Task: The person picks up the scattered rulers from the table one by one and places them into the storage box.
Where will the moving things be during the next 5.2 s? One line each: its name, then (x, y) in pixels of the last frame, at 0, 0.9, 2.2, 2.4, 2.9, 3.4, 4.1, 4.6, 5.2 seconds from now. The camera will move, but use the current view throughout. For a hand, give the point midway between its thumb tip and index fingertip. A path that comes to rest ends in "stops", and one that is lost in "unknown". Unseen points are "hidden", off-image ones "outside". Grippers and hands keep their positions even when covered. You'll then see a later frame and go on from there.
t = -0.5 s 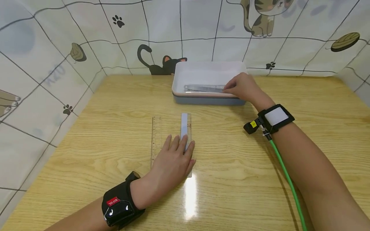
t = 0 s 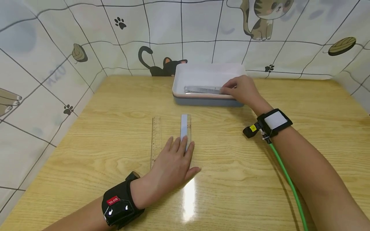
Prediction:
clear ruler with pale blue strip: (186, 142) (185, 142) (188, 141) (189, 141) (190, 141) (181, 136) (190, 123) (185, 122) (208, 77)
transparent plastic ruler: (157, 145) (157, 145) (157, 145) (157, 145) (157, 145) (151, 146) (156, 121) (156, 120) (152, 134)
left hand: (198, 155) (197, 155) (200, 157) (200, 157) (200, 157) (201, 158) (181, 127) (174, 128) (158, 138)
right hand: (224, 89) (195, 128) (194, 131) (197, 131) (203, 134) (203, 136) (205, 125) (192, 123) (217, 77)

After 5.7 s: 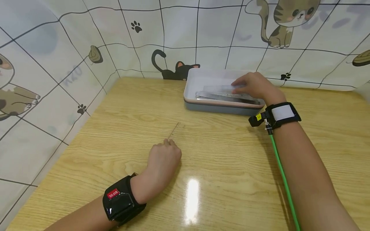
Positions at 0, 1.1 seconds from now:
transparent plastic ruler: (169, 141) (172, 151)
left hand: (173, 145) (183, 149)
right hand: (234, 89) (221, 91)

